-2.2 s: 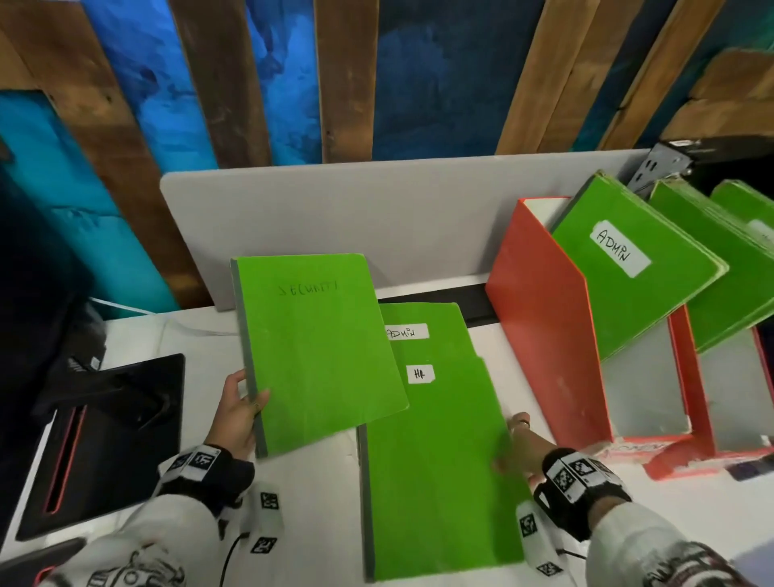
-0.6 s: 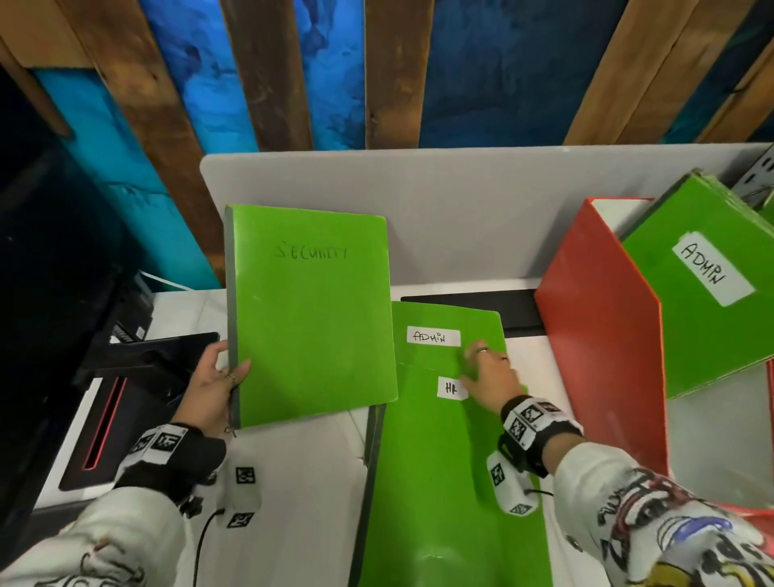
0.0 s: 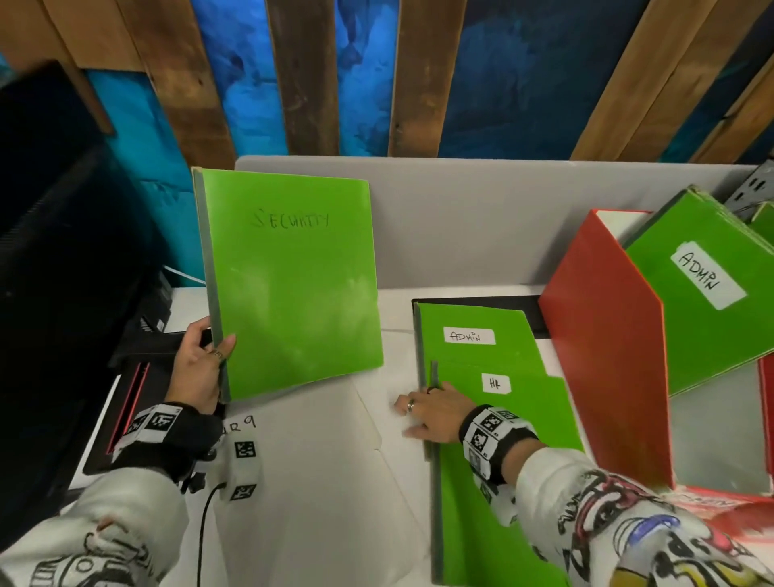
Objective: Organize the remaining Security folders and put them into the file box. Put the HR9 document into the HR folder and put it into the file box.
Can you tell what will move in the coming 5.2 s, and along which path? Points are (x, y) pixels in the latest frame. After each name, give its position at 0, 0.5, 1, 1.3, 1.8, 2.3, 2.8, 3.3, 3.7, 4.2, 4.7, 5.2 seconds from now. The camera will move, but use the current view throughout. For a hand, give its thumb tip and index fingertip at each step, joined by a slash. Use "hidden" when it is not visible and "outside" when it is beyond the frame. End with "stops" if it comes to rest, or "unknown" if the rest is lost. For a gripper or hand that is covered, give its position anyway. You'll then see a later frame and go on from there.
green folder marked SECURITY: (294, 282) (326, 279) (436, 253) (542, 262) outside outside outside outside outside (747, 312) outside outside
left hand: (233, 337)/(228, 317) (264, 332)/(260, 314) (348, 300)/(349, 277) (440, 304)/(425, 262) (651, 276)/(640, 245) (716, 257)/(695, 243) outside outside outside outside outside (584, 297)/(577, 253)
right hand: (405, 429)/(399, 404) (439, 356)/(440, 348) (501, 292)/(492, 281) (682, 311)/(618, 273) outside outside outside outside outside outside outside outside

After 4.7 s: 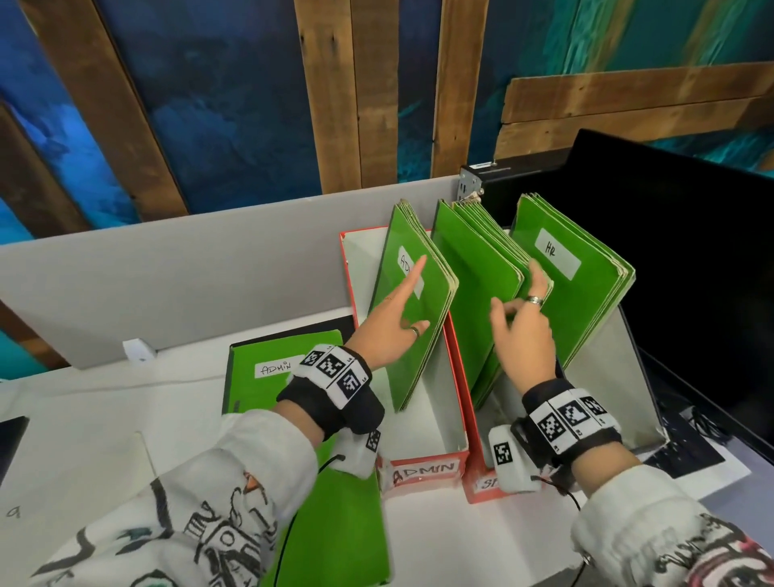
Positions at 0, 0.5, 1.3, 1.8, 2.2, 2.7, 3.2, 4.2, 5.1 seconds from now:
green folder marked SECURITY: (476, 284) (483, 268) stops
green folder labelled HR: (333, 514) (333, 514) (314, 495) (321, 496) (313, 486) (273, 479) (266, 484) (256, 426) (192, 348)
white HR9 document: (79, 502) (79, 502) (79, 502) (79, 502) (79, 502) (79, 502) outside outside (62, 461)
left hand: (427, 325)/(425, 254) (260, 316)/(251, 279) (221, 452)/(230, 433) (246, 451)/(237, 431) (230, 437)/(226, 418) (133, 460)/(147, 444) (24, 523)/(3, 517) outside (78, 308)/(66, 283)
right hand: (495, 301)/(535, 265) (418, 243)/(438, 208) (307, 450)/(316, 423) (314, 456)/(324, 421) (313, 449)/(331, 410) (286, 429)/(308, 417) (285, 430)/(303, 412) (254, 389)/(304, 376) (204, 328)/(250, 309)

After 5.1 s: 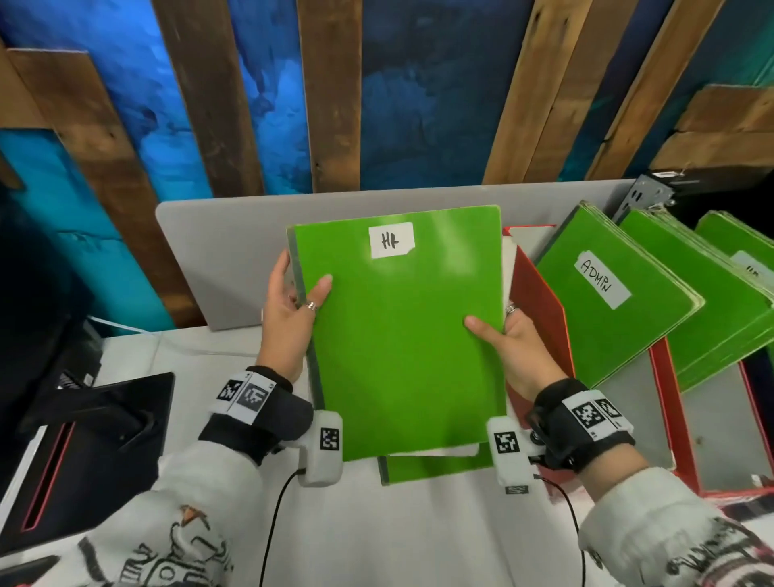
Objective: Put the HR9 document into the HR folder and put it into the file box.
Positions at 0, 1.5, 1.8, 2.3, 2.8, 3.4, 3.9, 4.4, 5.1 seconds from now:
green folder labelled HR: (405, 333) (472, 312) (438, 319) (432, 365) (438, 355) (478, 344) (590, 335) (615, 299) outside
white HR9 document: (441, 451) (565, 266) (556, 279) hidden hidden hidden hidden hidden hidden
green folder labelled ADMIN: (435, 466) (318, 397) (319, 411) stops
left hand: (322, 280)/(298, 251) (254, 422)/(232, 409) (337, 309)/(319, 290) (397, 361)/(382, 337) (398, 324)/(388, 302) (448, 282)/(443, 265) (690, 276)/(597, 245) (624, 227)/(615, 237) (709, 235)/(714, 234)
right hand: (465, 319)/(463, 300) (512, 306)/(527, 301) (496, 324)/(504, 311) (487, 372)/(488, 347) (503, 369)/(493, 333) (631, 365)/(569, 314) (773, 318)/(764, 298) outside outside

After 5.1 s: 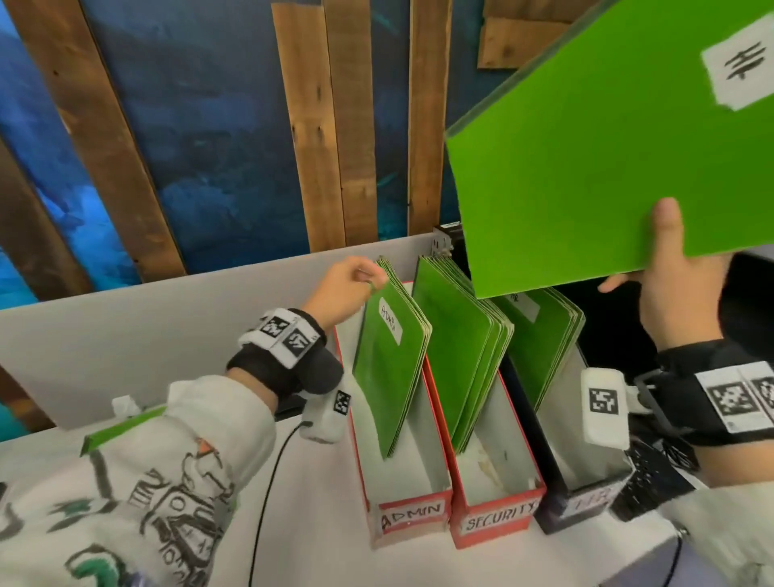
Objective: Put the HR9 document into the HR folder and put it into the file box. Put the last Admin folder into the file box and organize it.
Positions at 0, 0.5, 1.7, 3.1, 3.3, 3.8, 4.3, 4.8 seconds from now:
green folder labelled HR: (623, 157) (561, 254) (526, 321) (530, 315) stops
green folder labelled ADMIN: (121, 430) (121, 430) (121, 430) (152, 477) (141, 476) (154, 464) (114, 428) (111, 428)
left hand: (385, 277)/(387, 276) (492, 352)/(498, 301) (469, 356)/(477, 303) (92, 497)/(94, 488) (92, 516)/(73, 506) (104, 492)/(98, 480) (104, 411)/(115, 392) (102, 404)/(118, 393)
right hand: (664, 200)/(683, 193) (582, 284)/(585, 308) (537, 337)/(551, 324) (222, 456)/(230, 448) (221, 483)/(242, 461) (228, 496)/(249, 473) (227, 415)/(251, 385) (246, 410)/(245, 387)

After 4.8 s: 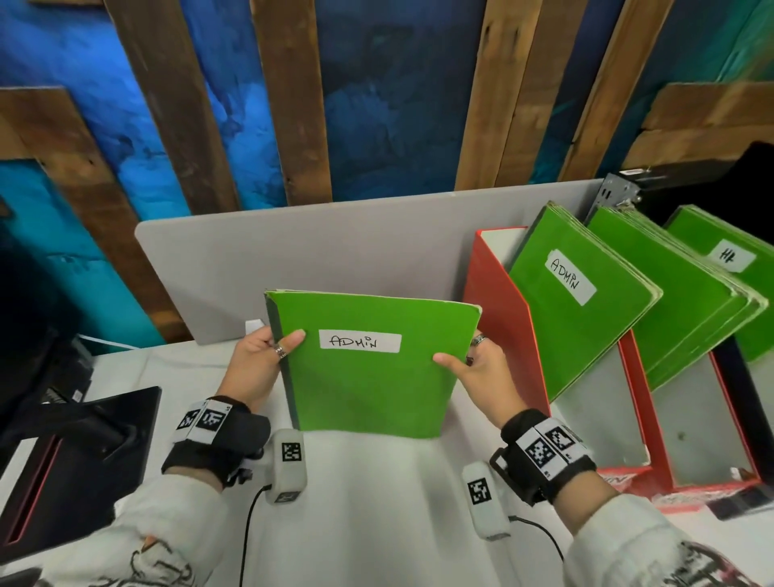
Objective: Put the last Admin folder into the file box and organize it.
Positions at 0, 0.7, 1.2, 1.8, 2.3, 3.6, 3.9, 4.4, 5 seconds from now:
green folder labelled ADMIN: (369, 363) (461, 313) (772, 189) (594, 309) (596, 310) (577, 302) (574, 302) (593, 299) (593, 299)
left hand: (308, 331)/(311, 321) (380, 242)/(385, 228) (490, 249)/(474, 224) (544, 345)/(518, 309) (542, 345)/(518, 314) (541, 350)/(518, 317) (539, 350)/(518, 317) (550, 348)/(517, 305) (655, 378)/(636, 365)
right hand: (434, 355)/(438, 331) (510, 304)/(504, 277) outside/(760, 218) (604, 325)/(604, 313) (601, 352)/(606, 328) (607, 347)/(596, 311) (596, 340)/(605, 290) (661, 315)/(657, 299) (710, 352)/(723, 354)

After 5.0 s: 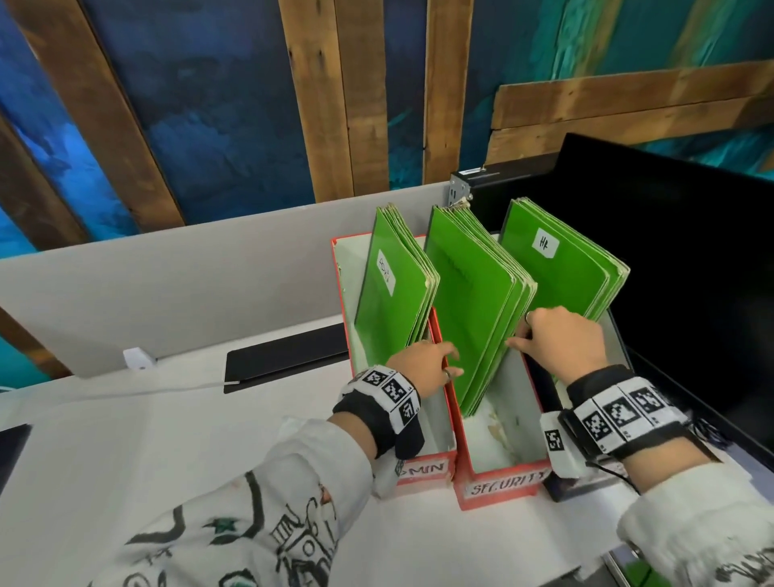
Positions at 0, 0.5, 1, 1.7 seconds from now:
right hand: (507, 338)/(522, 338) (497, 337)/(520, 333) (486, 335)/(520, 333) (575, 299)/(591, 300)

